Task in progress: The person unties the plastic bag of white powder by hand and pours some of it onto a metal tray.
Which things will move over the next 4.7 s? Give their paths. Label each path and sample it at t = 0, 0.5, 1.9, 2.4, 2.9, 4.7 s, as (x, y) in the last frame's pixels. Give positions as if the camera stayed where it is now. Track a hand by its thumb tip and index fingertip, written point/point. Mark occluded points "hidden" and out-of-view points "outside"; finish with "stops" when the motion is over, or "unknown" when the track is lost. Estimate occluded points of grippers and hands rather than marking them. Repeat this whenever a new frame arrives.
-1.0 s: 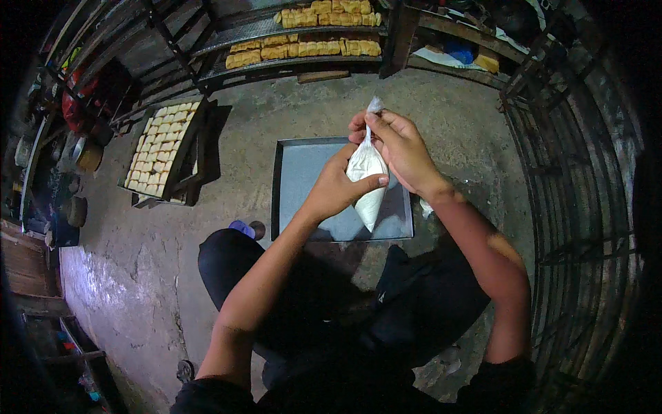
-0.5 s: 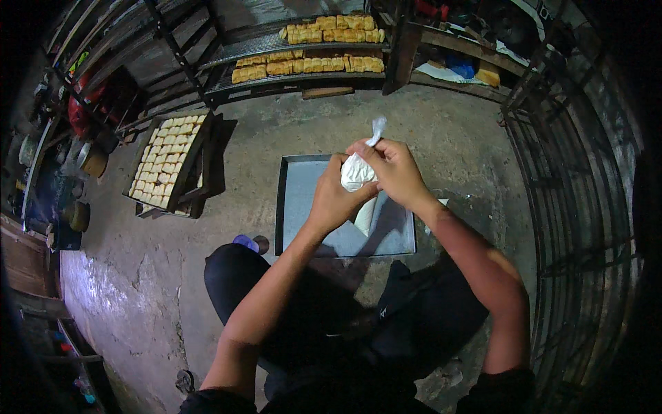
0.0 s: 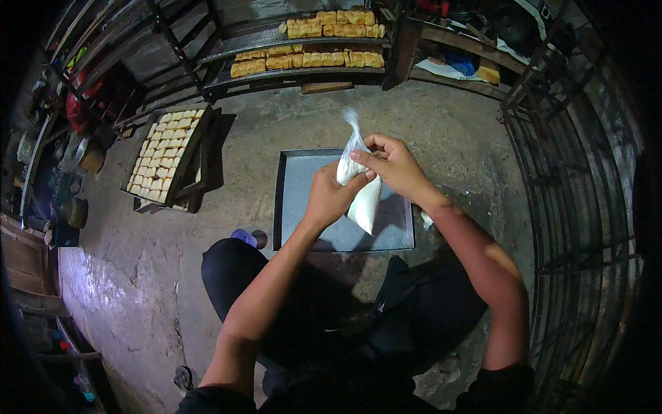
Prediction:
clear plastic bag of white powder: (360, 181) (374, 183) (372, 188) (381, 193) (388, 196) (402, 198)
left hand: (372, 176)/(363, 175) (383, 187)/(384, 177) (380, 197)/(381, 197) (367, 191)/(378, 188) (372, 195)/(379, 191) (368, 182)/(381, 186)
right hand: (354, 154)/(352, 155) (351, 147)/(358, 154) (359, 201)/(378, 178) (369, 182)/(376, 179) (372, 196)/(384, 186) (397, 200)/(400, 186)

